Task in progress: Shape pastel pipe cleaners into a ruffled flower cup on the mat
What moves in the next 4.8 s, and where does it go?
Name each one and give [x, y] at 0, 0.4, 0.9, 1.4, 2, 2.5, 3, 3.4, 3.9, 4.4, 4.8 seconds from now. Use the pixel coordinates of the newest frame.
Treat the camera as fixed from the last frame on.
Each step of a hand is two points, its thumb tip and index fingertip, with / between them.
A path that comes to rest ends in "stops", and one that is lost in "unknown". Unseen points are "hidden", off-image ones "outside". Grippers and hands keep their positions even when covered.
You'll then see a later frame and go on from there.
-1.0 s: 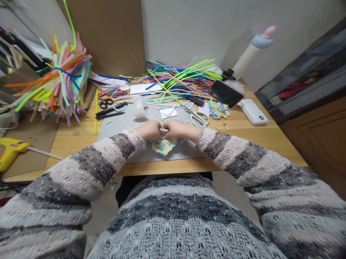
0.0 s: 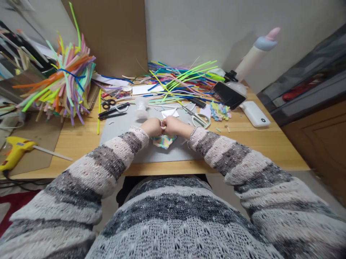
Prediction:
left hand: [161, 133]/[160, 131] [163, 133]/[151, 136] [160, 136]/[156, 135] unknown
right hand: [163, 133]/[163, 131] [163, 126]/[165, 119] [165, 135]/[165, 132] [164, 132]/[164, 129] [163, 129]/[163, 121] [166, 135]/[165, 130] [164, 135]/[162, 131] [164, 133]/[164, 127] [164, 137]/[164, 132] [162, 138]/[162, 133] [164, 126]/[163, 118]

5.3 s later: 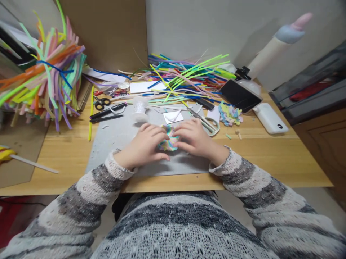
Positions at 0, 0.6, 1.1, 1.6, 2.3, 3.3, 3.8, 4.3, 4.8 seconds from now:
pastel pipe cleaner flower cup: [169, 140] [171, 137] [168, 131] [169, 138] [166, 142] [167, 133] [160, 143] stops
left hand: [169, 154]/[168, 141] [168, 134]/[174, 133] [161, 130]/[169, 130] [159, 132]/[168, 134] [159, 131]/[168, 134] [164, 134]/[167, 130] [153, 129]/[153, 123] [147, 121]/[150, 133] [147, 124]/[150, 132]
right hand: [173, 143]/[172, 136] [175, 126]/[170, 127] [179, 131]/[172, 120] [184, 138]/[173, 133] [180, 135]/[169, 139] [176, 135]/[169, 129] [176, 148]/[168, 153] [187, 132]/[180, 131] [182, 132]/[177, 130]

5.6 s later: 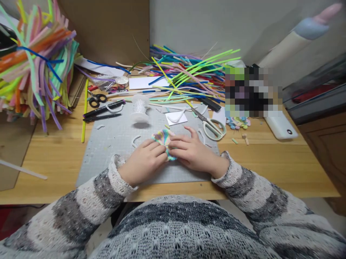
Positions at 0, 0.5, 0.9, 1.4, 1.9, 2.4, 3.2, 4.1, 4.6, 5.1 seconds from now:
pastel pipe cleaner flower cup: [166, 145] [165, 155] [168, 157] [167, 157] [166, 157] [167, 157] [167, 158] [166, 151] stops
left hand: [169, 162]/[166, 160] [159, 146]/[162, 136] [164, 152]/[163, 151] [169, 153]/[166, 150] [164, 153]/[165, 148] [166, 153]/[166, 147] [167, 152]/[166, 147] [165, 145]/[159, 142] [164, 147]/[160, 141] unknown
right hand: [176, 153]/[169, 156] [172, 151]/[174, 143] [170, 152]/[169, 148] [170, 151]/[167, 147] [171, 152]/[165, 145] [170, 150]/[164, 144] [170, 149]/[166, 146] [167, 145]/[167, 140] [167, 148]/[168, 140] [167, 147]/[165, 138]

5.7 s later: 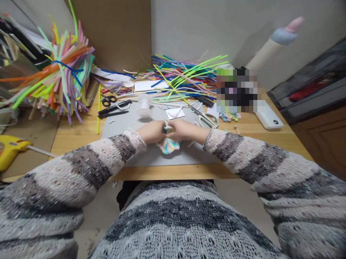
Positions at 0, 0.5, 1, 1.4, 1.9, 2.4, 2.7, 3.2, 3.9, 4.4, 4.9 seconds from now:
left hand: [165, 136]/[163, 132] [167, 137]/[165, 135] [167, 137]/[162, 134] [166, 138]/[161, 132] [165, 138]/[164, 133] [164, 142]/[157, 146] [168, 140]/[161, 134] [166, 141]/[167, 135] [170, 143]/[164, 134] [165, 141]/[160, 135] unknown

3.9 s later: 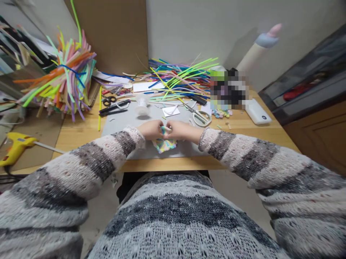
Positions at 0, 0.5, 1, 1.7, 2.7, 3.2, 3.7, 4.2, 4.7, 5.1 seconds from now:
pastel pipe cleaner flower cup: [165, 141] [164, 138] [163, 139] [162, 140] [163, 140] [164, 138] [164, 139] [162, 141] [168, 133] [166, 134]
right hand: [164, 139]/[168, 130] [163, 137]/[166, 131] [164, 134]/[162, 131] [165, 135]/[169, 133] [163, 135]/[164, 131] [165, 129]/[167, 124] [163, 133]/[165, 128] [163, 134]/[163, 130] [163, 124]/[162, 119] [167, 130]/[165, 125]

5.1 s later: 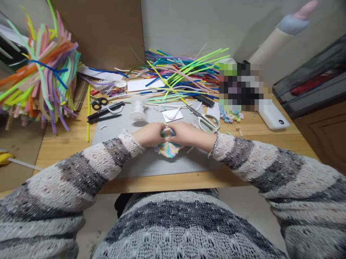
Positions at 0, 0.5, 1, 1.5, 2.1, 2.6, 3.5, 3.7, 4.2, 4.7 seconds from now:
left hand: [165, 141]/[166, 135] [164, 142]/[162, 142] [162, 144]/[165, 141] [164, 147]/[156, 150] [164, 162]/[170, 152] [165, 160]/[169, 152] [167, 158]/[169, 157] [168, 157]/[170, 156] [169, 158]/[171, 156] [168, 154]/[171, 151]
right hand: [168, 139]/[166, 132] [167, 141]/[167, 137] [168, 145]/[167, 137] [165, 140]/[161, 133] [177, 162]/[169, 153] [177, 156]/[169, 152] [175, 158]/[170, 157] [175, 157]/[170, 157] [175, 153]/[172, 157] [175, 153]/[174, 155]

